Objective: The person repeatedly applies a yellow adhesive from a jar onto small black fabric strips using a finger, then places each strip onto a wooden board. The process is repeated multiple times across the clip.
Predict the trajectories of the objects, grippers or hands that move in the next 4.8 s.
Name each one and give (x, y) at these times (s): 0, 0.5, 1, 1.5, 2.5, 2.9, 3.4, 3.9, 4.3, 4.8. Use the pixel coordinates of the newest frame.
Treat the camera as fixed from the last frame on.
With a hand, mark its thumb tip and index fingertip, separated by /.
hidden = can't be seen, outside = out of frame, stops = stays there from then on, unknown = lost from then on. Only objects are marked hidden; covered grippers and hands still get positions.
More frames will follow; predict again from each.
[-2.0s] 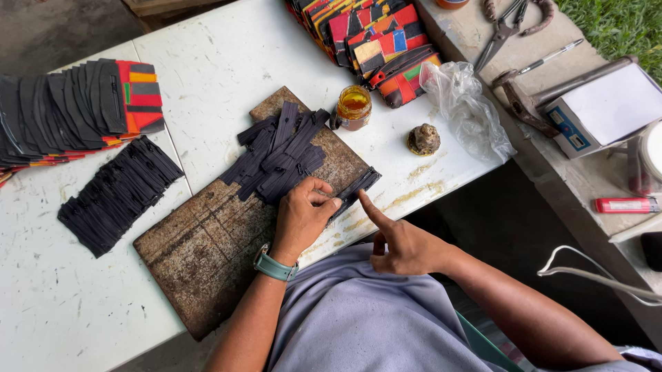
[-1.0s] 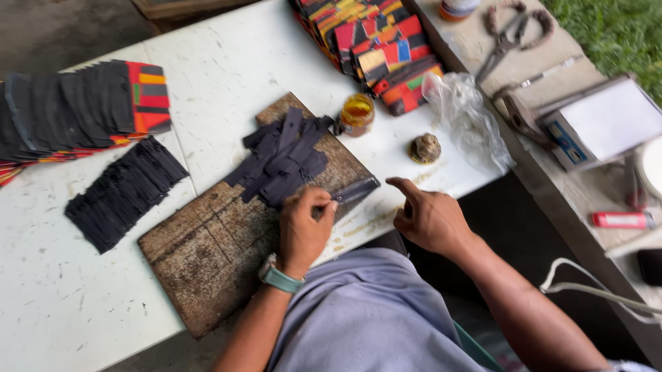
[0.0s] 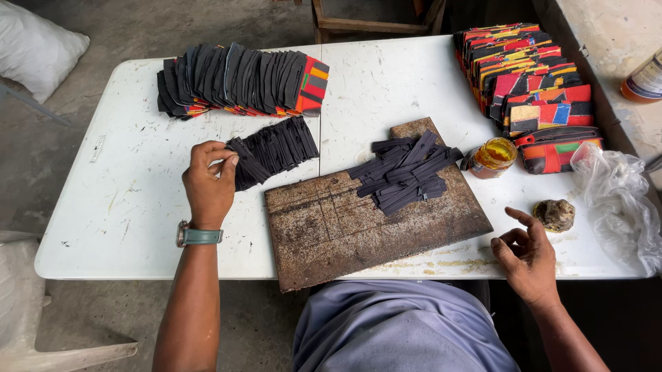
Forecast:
black fabric zipper strip: hidden hidden hidden hidden hidden (422, 195) (483, 223) (461, 221) (471, 227) (469, 223)
left hand: (234, 157)/(221, 146) (240, 145)/(230, 135) (242, 145)/(237, 132) (271, 132)/(261, 115) (380, 163)/(373, 154) (409, 206)/(417, 195) (465, 232)/(471, 212) (460, 227)/(469, 222) (472, 228)/(471, 221) (466, 227)/(462, 221)
right hand: (493, 242)/(509, 213) (491, 242)/(504, 214) (491, 243)/(502, 215) (524, 209)/(544, 176) (497, 185)/(504, 161) (515, 195)/(518, 165) (541, 212)/(544, 184) (558, 229)/(562, 203) (548, 248)/(541, 217) (512, 247)/(501, 214)

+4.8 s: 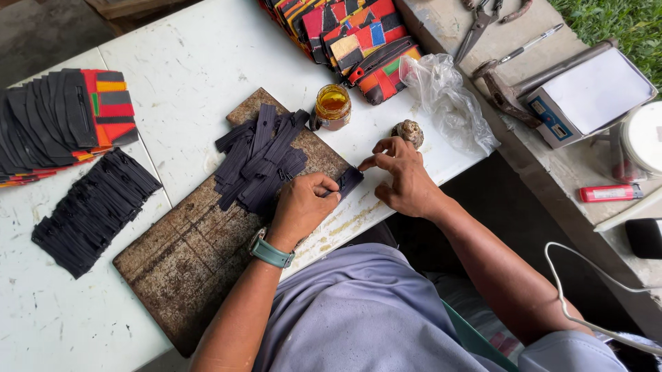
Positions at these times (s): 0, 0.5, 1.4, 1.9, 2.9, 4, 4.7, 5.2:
black fabric zipper strip: (340, 190) (338, 190) (336, 199) (341, 206) (333, 198) (334, 199) (333, 200) (340, 200)
left hand: (339, 195)/(335, 190) (337, 198)/(333, 191) (318, 205)/(310, 193) (320, 221)/(325, 212) (314, 219)/(322, 203) (312, 217)/(320, 206) (328, 190)/(343, 182) (339, 193)/(339, 188)
right hand: (384, 195)/(363, 169) (388, 198)/(366, 179) (360, 211)/(344, 177) (356, 125)/(349, 116) (370, 253)/(358, 182) (347, 258)/(326, 214) (371, 170)/(364, 149) (342, 123)/(341, 108)

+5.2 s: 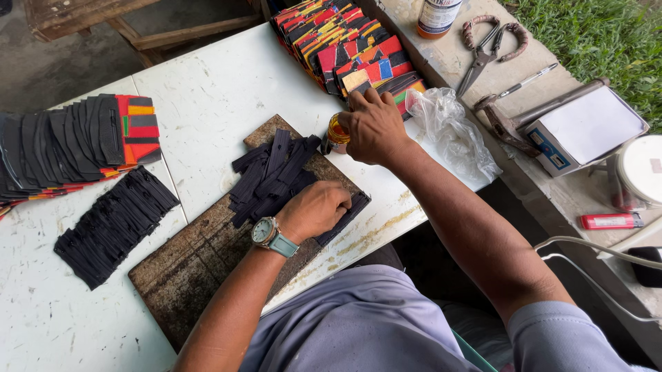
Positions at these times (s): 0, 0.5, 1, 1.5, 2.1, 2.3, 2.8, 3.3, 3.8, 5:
black fabric zipper strip: (344, 217) (336, 217) (336, 217) (347, 190) (332, 202) (333, 200) (340, 198) (357, 204) (345, 208) (337, 215)
left hand: (344, 210)/(344, 206) (338, 207)/(339, 198) (339, 206)/(337, 198) (339, 187)/(336, 175) (322, 206)/(309, 189) (320, 201)/(310, 185) (334, 198)/(323, 186) (339, 208)/(329, 199) (328, 223)/(309, 209) (323, 226)/(307, 211)
right hand: (349, 145)/(348, 131) (360, 278)/(331, 224) (377, 248)/(357, 203) (376, 135)/(347, 120) (379, 140)/(350, 127) (387, 166)/(373, 118) (366, 234)/(390, 151) (375, 224)/(384, 149) (369, 192)/(376, 150) (383, 228)/(369, 196)

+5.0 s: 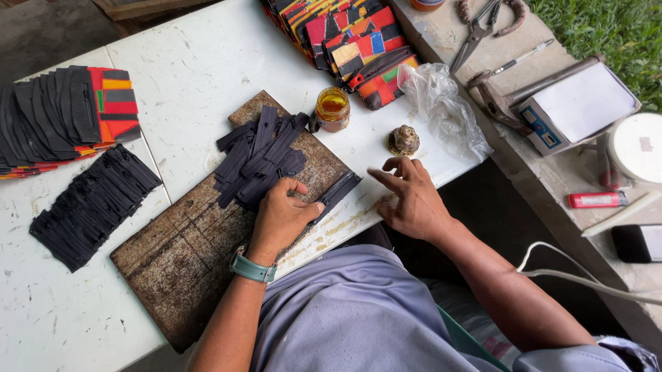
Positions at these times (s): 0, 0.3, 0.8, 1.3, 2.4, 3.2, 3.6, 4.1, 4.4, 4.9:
black fabric zipper strip: (334, 195) (336, 196) (339, 197) (337, 197) (334, 196) (333, 197) (332, 198) (318, 186) (220, 176) outside
left hand: (319, 207)/(303, 192) (324, 210)/(308, 193) (326, 208)/(311, 191) (324, 207)/(311, 192) (320, 205)/(308, 191) (317, 204)/(304, 190) (316, 207)/(303, 191) (309, 200)/(298, 191) (210, 194)/(191, 192) outside
right hand: (381, 209)/(367, 176) (372, 178)/(363, 147) (360, 115)/(338, 108) (381, 137)/(345, 116) (357, 269)/(338, 201) (342, 261)/(323, 217) (383, 211)/(367, 176) (388, 197)/(375, 161) (385, 198)/(377, 167) (370, 193)/(372, 158)

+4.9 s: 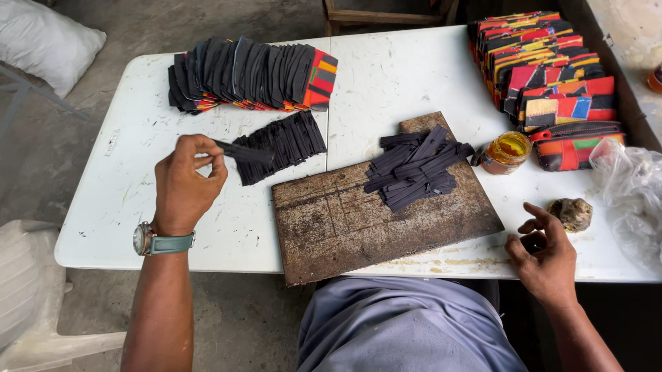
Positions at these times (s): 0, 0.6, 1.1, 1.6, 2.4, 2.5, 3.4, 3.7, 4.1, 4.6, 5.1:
black fabric zipper strip: (240, 153) (252, 164) (249, 157) (242, 164) (252, 163) (252, 160) (252, 160) hidden hidden hidden hidden
left hand: (221, 156)/(209, 141) (241, 158)/(244, 144) (234, 144)/(244, 140) (225, 150)/(240, 144) (242, 146)/(250, 140) (244, 141)/(252, 134) (255, 155)/(256, 126) (246, 149)/(251, 116) (359, 140)/(355, 132) (427, 153)/(418, 153) (421, 146)/(415, 126)
right hand: (510, 239)/(528, 208) (507, 239)/(527, 207) (508, 238)/(528, 205) (510, 240)/(532, 206) (508, 240)/(532, 206) (509, 240)/(533, 206) (508, 237)/(529, 204) (521, 230)/(546, 203) (521, 179)/(530, 144) (495, 175)/(508, 147) (533, 190)/(541, 156)

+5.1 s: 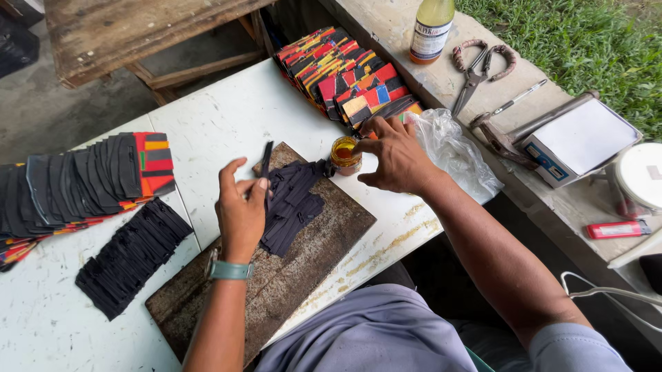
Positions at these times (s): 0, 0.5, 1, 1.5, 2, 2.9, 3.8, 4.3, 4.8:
black fabric zipper strip: (265, 170) (321, 222) (338, 221) (346, 228) (344, 224) (342, 228) (336, 236) stops
left hand: (262, 185)/(248, 169) (315, 231)/(314, 214) (339, 226)/(344, 222) (343, 231)/(350, 227) (338, 234)/(341, 228) (338, 235)/(340, 229) (301, 252)/(288, 242) (322, 243)/(325, 234) (326, 250)/(330, 236)
right hand: (364, 183)/(355, 153) (371, 189)/(369, 161) (399, 214)/(389, 187) (402, 216)/(388, 187) (397, 224)/(376, 197) (389, 239)/(371, 213) (358, 153)/(333, 152) (394, 214)/(359, 178) (386, 287)/(353, 232)

